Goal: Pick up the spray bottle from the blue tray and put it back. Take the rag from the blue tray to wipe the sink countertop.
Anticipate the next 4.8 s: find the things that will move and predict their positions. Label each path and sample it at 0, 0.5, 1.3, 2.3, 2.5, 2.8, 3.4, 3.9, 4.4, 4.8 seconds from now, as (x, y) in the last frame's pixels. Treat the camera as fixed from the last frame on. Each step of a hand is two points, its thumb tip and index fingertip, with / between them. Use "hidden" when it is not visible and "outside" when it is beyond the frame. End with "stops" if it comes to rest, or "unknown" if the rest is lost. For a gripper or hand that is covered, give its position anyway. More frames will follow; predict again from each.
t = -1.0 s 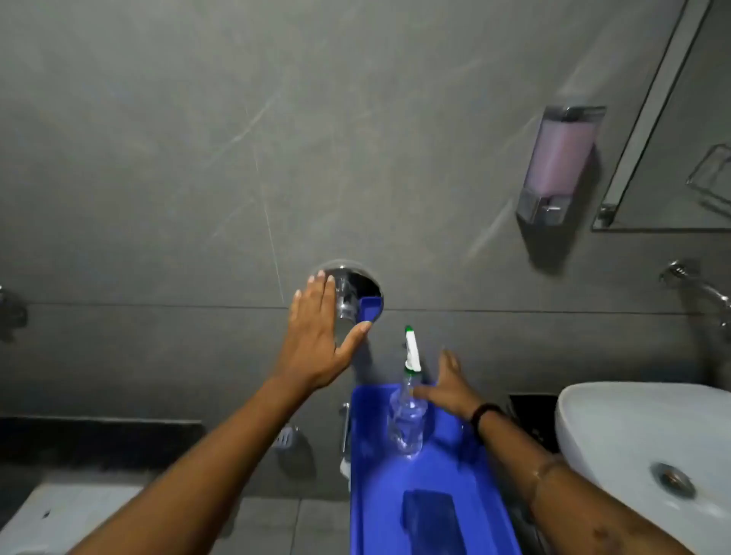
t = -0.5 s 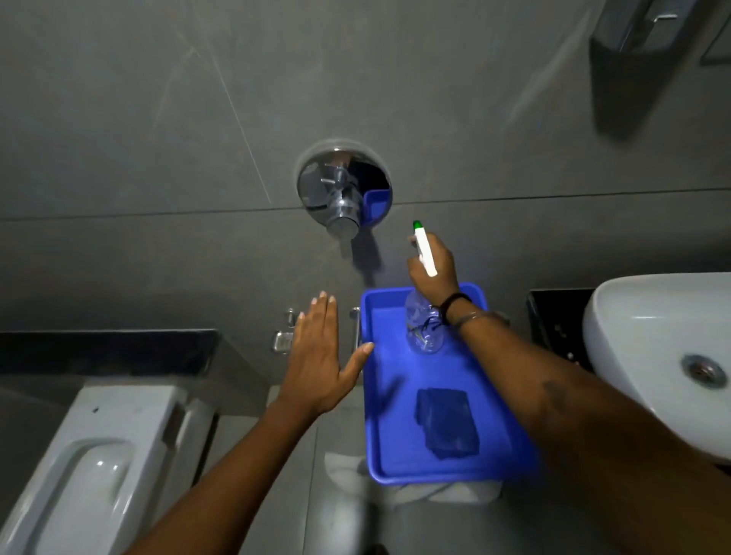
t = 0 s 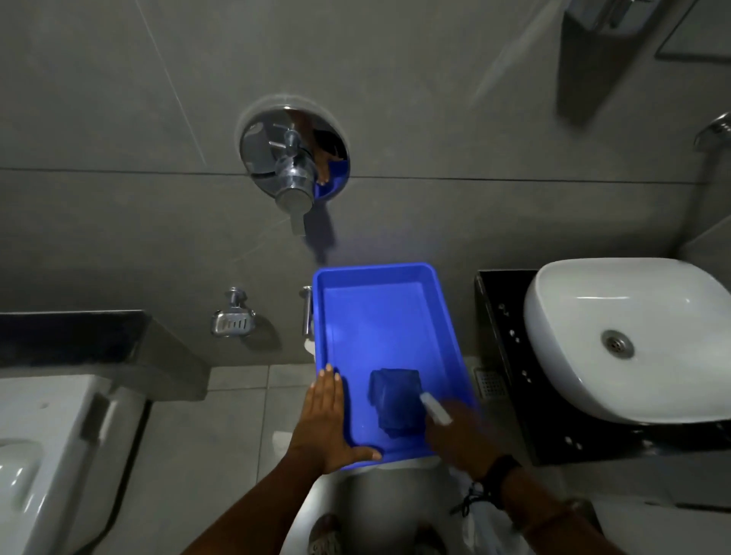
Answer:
clear spray bottle with white and green trigger: (477, 503) (470, 503) (460, 356) (371, 293) stops
blue folded rag: (396, 399) (396, 399) (396, 399) (396, 396) (396, 401) (417, 395) (516, 395) (579, 440) (534, 385) (512, 317)
left hand: (383, 452)/(337, 371) (381, 462)/(335, 373) (378, 465)/(333, 374) (388, 390)/(376, 390) (393, 392)/(383, 393) (406, 382)/(407, 379) (506, 411)/(502, 406) (632, 522)/(589, 447) (575, 460)/(539, 387) (515, 366)/(517, 318)
right hand: (429, 425)/(436, 433) (412, 418)/(423, 416) (447, 261)/(435, 249) (403, 386)/(426, 377) (406, 397)/(420, 392) (422, 387)/(430, 389) (602, 402)/(596, 407) (678, 378)/(671, 381) (650, 370)/(652, 382) (647, 369)/(652, 372)

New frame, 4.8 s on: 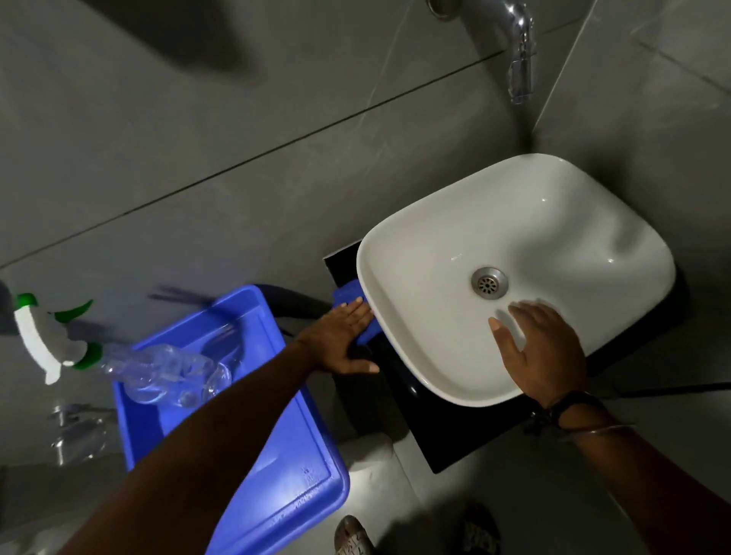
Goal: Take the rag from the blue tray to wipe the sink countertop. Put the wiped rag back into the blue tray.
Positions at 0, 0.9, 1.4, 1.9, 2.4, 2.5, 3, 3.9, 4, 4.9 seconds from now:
blue folded rag: (355, 309) (435, 424) (536, 387) (622, 354) (576, 390) (516, 420) (631, 350) (464, 445) (462, 446) (216, 496)
left hand: (376, 365)/(369, 303) (495, 512)/(449, 412) (490, 401)/(427, 334) (487, 361)/(411, 317) (488, 357)/(415, 316) (485, 355)/(413, 315) (473, 353)/(411, 313) (450, 445)/(446, 459) (461, 452)/(447, 460) (221, 501)/(208, 511)
right hand: (496, 324)/(514, 315) (491, 326)/(504, 317) (435, 481)/(431, 416) (595, 379)/(603, 340) (519, 425)/(542, 384) (456, 491)/(466, 426) (600, 376)/(613, 341) (474, 435)/(480, 418) (472, 432)/(481, 427) (256, 476)/(263, 478)

